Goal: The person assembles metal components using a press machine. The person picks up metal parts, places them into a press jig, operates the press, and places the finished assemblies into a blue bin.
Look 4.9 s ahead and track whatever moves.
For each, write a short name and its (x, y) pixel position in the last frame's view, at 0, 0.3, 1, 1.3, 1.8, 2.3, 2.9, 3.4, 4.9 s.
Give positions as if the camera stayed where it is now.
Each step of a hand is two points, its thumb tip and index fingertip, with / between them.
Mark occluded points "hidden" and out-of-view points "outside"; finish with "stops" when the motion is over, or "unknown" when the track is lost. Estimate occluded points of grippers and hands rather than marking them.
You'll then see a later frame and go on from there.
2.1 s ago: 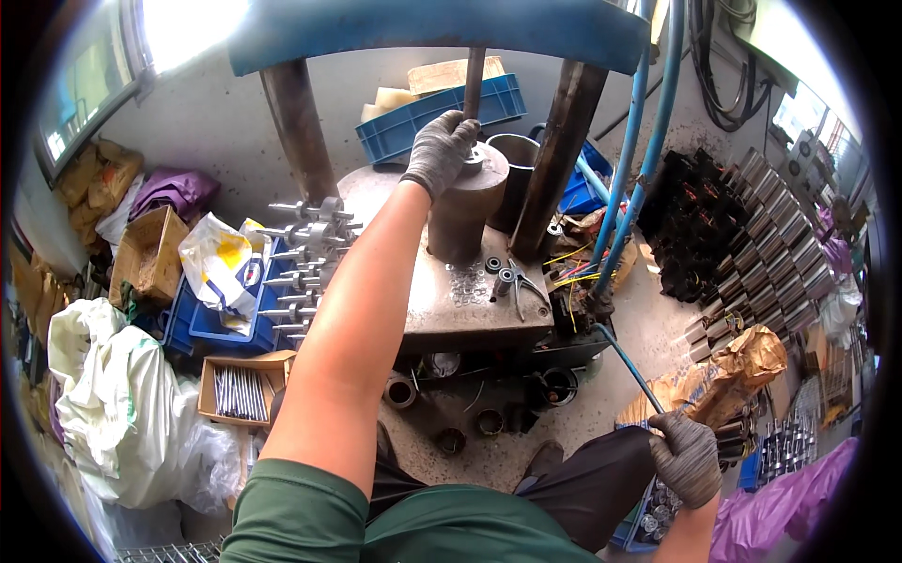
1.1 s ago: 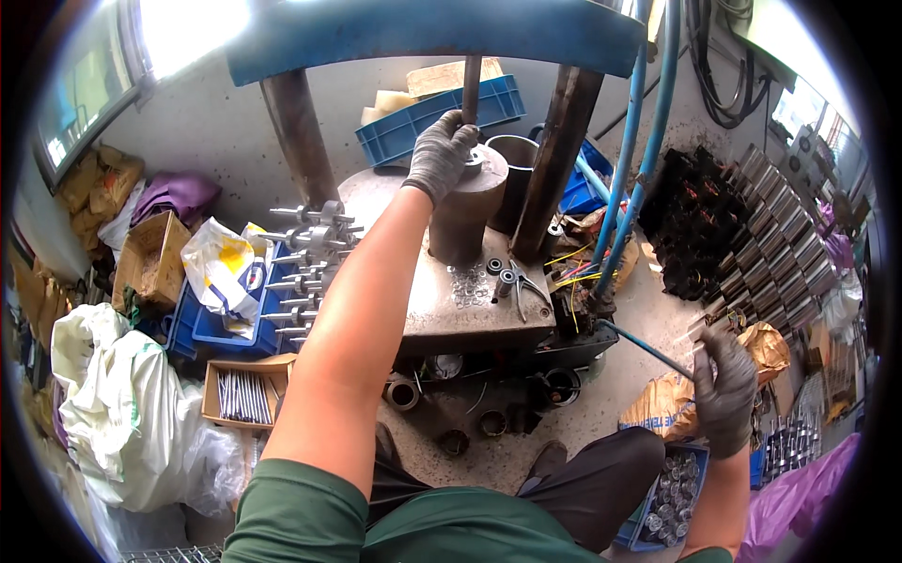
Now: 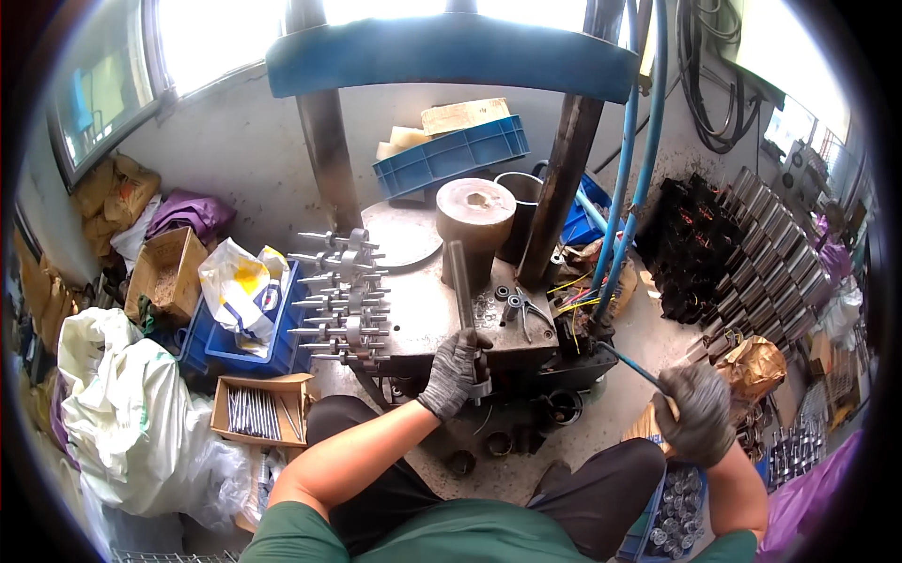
steel sleeve tube: (461, 286) (458, 322) stops
metal rotor and shaft assembly: (481, 386) (468, 395) (464, 398) (437, 366) (343, 291) stops
left hand: (472, 328)/(485, 341) (465, 356)/(473, 365) (469, 400)/(471, 405) (406, 348)/(412, 343) (301, 288)/(312, 285) (246, 368)/(248, 363) (264, 436)/(261, 434) (296, 420)/(295, 419) (522, 405)/(521, 399)
right hand: (658, 394)/(663, 375) (531, 431)/(532, 411) (508, 427)/(510, 416) (506, 415)/(505, 406) (502, 408)/(499, 398) (522, 317)/(518, 303) (527, 306)/(525, 291) (544, 332)/(541, 318) (537, 356)/(530, 342)

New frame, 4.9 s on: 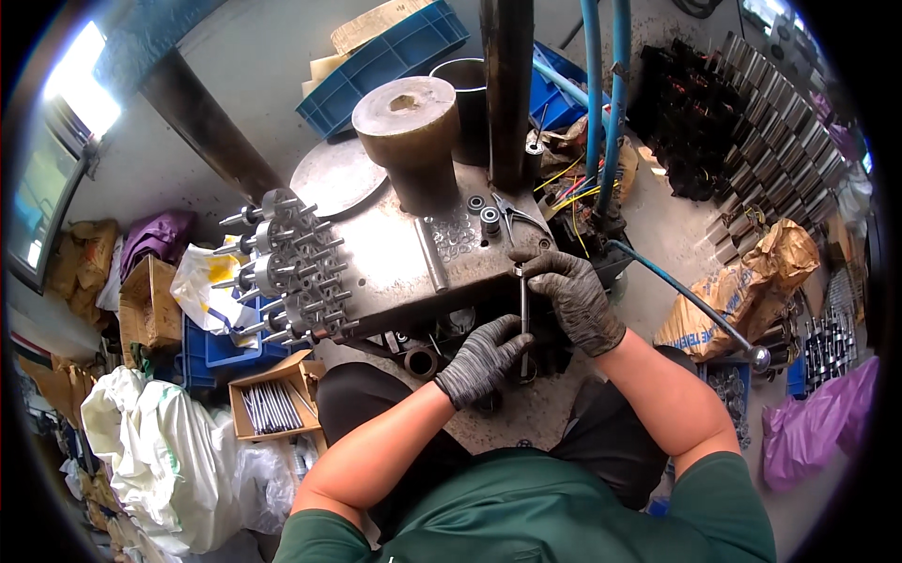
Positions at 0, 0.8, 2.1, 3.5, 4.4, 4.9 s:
thin steel shaft: (524, 321) (510, 321) (459, 353) hidden hidden hidden
left hand: (531, 340)/(529, 329) (515, 342)/(517, 329) (482, 391)/(483, 372) (467, 398)/(462, 386) (491, 398)/(490, 381) (525, 342)/(530, 330)
right hand: (535, 279)/(522, 263) (505, 274)/(496, 287) (723, 418)/(726, 408) (720, 385)/(723, 378) (700, 380)/(704, 386) (579, 334)/(580, 337)

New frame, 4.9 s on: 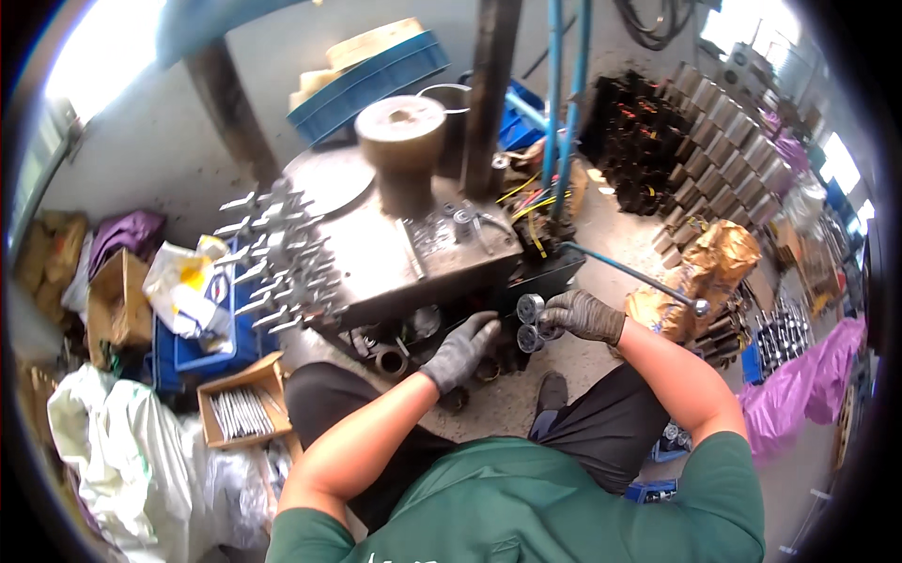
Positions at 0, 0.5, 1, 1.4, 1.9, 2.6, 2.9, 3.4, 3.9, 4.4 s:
blue press lever with ball knob: (637, 274) (637, 274) (637, 274) (637, 274) (637, 274) (637, 274) (637, 274) (637, 274) (629, 270) (625, 220)
steel sleeve tube: (411, 249) (411, 249) (411, 249) (411, 249) (411, 249) (410, 249) (410, 250) (417, 248) (416, 230) (286, 121)
thin steel shaft: hidden hidden (497, 357) (493, 348) (481, 345) (460, 320) (459, 311) (456, 301) (440, 296) (373, 123)
round perforated metal rotor: (550, 325) (472, 353) (496, 311) (485, 308) (470, 306) (437, 141) (413, 104) (405, 112) stops
round perforated metal rotor: (530, 307) (465, 318) (408, 327) (398, 320) stops
round perforated metal rotor: (530, 338) (472, 341) (421, 342) (424, 320) (425, 311) stops
left hand: (496, 328)/(498, 320) (466, 326)/(469, 332) (397, 323)/(404, 326) (403, 334)/(404, 331) (484, 357)/(485, 347) (473, 329)/(475, 327) (470, 312)/(472, 315) (465, 298)/(467, 298) (449, 302)/(448, 289) (377, 122)/(351, 106)
right hand: (543, 318)/(544, 324) (463, 367)/(457, 356) (506, 292)/(470, 308) (503, 308)/(473, 296) (473, 318)/(469, 293) (441, 153)/(455, 119) (417, 116)/(426, 81) (436, 114)/(436, 101) (660, 306)/(658, 293) (660, 163)/(656, 149)

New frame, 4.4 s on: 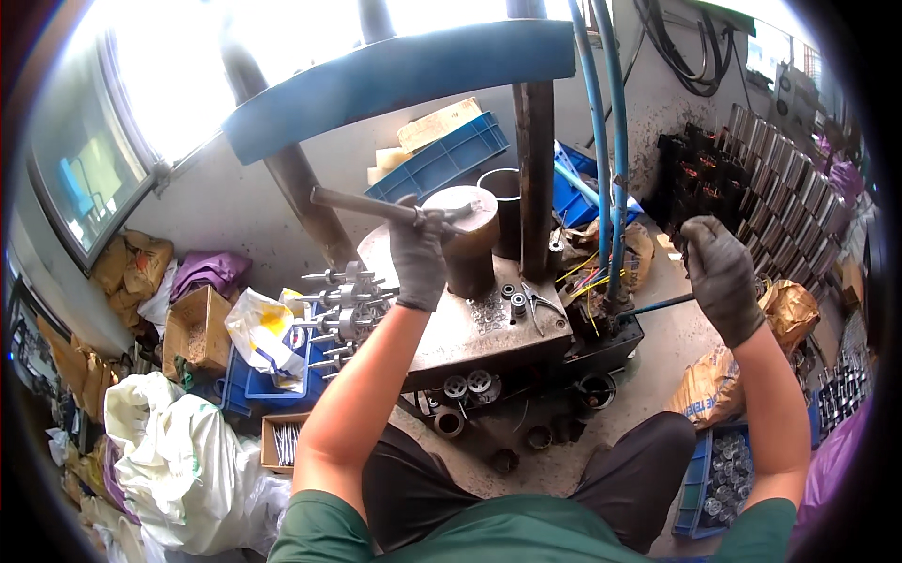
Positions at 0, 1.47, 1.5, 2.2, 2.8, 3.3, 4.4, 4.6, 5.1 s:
blue press lever with ball knob: (662, 304) (655, 360) (652, 360) (652, 369) (652, 355) (662, 309) (650, 370) stops
steel sleeve tube: (361, 205) (428, 117) (425, 116) (446, 116) (449, 123) (455, 117) (450, 122) (450, 127) (449, 131)
thin steel shaft: (434, 215) (441, 169) (439, 168) (455, 169) (459, 177) (463, 175) hidden hidden hidden
left hand: (437, 216)/(415, 199) (453, 177)/(455, 179) (456, 176)/(458, 178) (462, 175)/(459, 176) (467, 175)/(469, 173) (467, 175)/(466, 173) (459, 165)/(462, 167) (461, 167)/(465, 173) (461, 171)/(463, 179)
right hand: (692, 246)/(686, 233) (673, 420)/(678, 407) (673, 426)/(678, 416) (672, 434)/(677, 428) (689, 400)/(688, 383) (697, 258)/(694, 244) (668, 444)/(677, 439) (667, 445)/(678, 439) (676, 435)/(674, 422)

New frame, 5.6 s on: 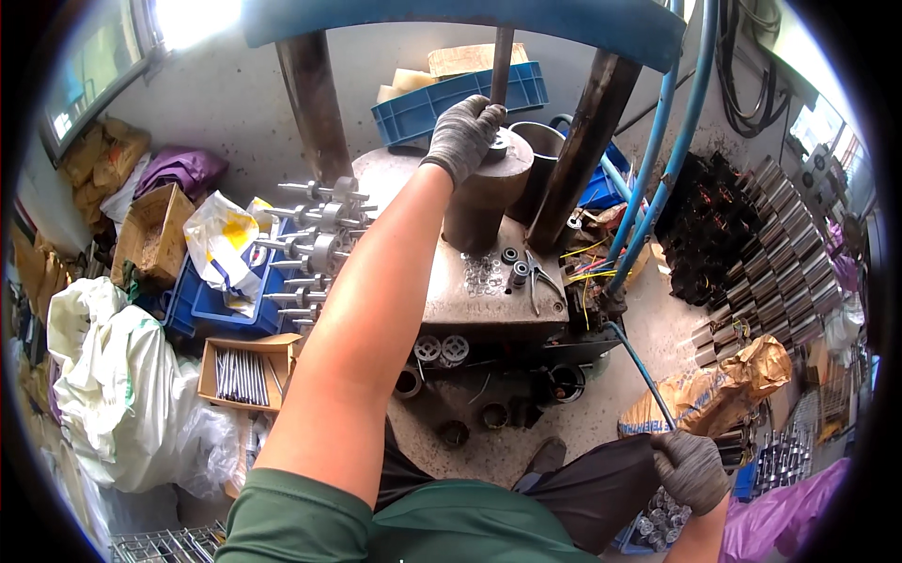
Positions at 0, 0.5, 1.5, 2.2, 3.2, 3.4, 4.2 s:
blue press lever with ball knob: (648, 380) (650, 379) (684, 311) (671, 374) stops
steel sleeve tube: (502, 66) (501, 69) (538, 216) (465, 287) (440, 263) stops
thin steel shaft: hidden hidden hidden (471, 362) (310, 295) (314, 288) (300, 290)
round perforated metal rotor: (498, 146) (498, 146) hidden (476, 366) (326, 295) (321, 289) (313, 292)
left hand: (500, 110)/(498, 117) (497, 107)/(501, 112) (531, 200)/(532, 174) (473, 317)/(484, 332) (270, 277)/(288, 274) (275, 270)/(294, 265) (450, 352)/(454, 330)
right hand: (655, 457)/(654, 446) (668, 443)/(669, 428) (728, 238)/(731, 229) (553, 393)/(555, 375) (513, 382)/(504, 375) (512, 381)/(505, 371) (520, 346)/(523, 341)

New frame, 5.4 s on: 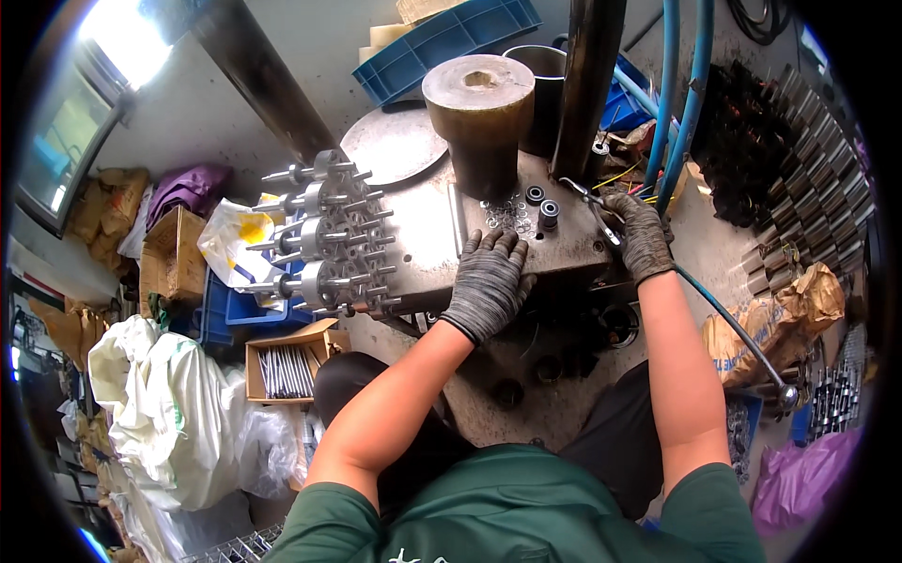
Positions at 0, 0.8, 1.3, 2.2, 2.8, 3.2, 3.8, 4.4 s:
metal circlip pliers: (593, 207) (639, 210) (601, 213) (578, 212) (601, 198) (603, 232) (542, 304) (579, 274)
left hand: (530, 279)/(524, 241) (520, 280)/(515, 245) (504, 271)/(500, 237) (472, 295)/(474, 290) (524, 281)/(522, 255) (513, 287)/(510, 280) (496, 286)/(495, 285) (527, 279)/(521, 258)
right hand: (613, 195)/(610, 196) (666, 210)/(627, 196) (592, 237)/(601, 199) (573, 229)/(581, 203) (610, 201)/(606, 190) (641, 244)/(602, 219) (579, 323)/(551, 290) (605, 300)/(585, 259)

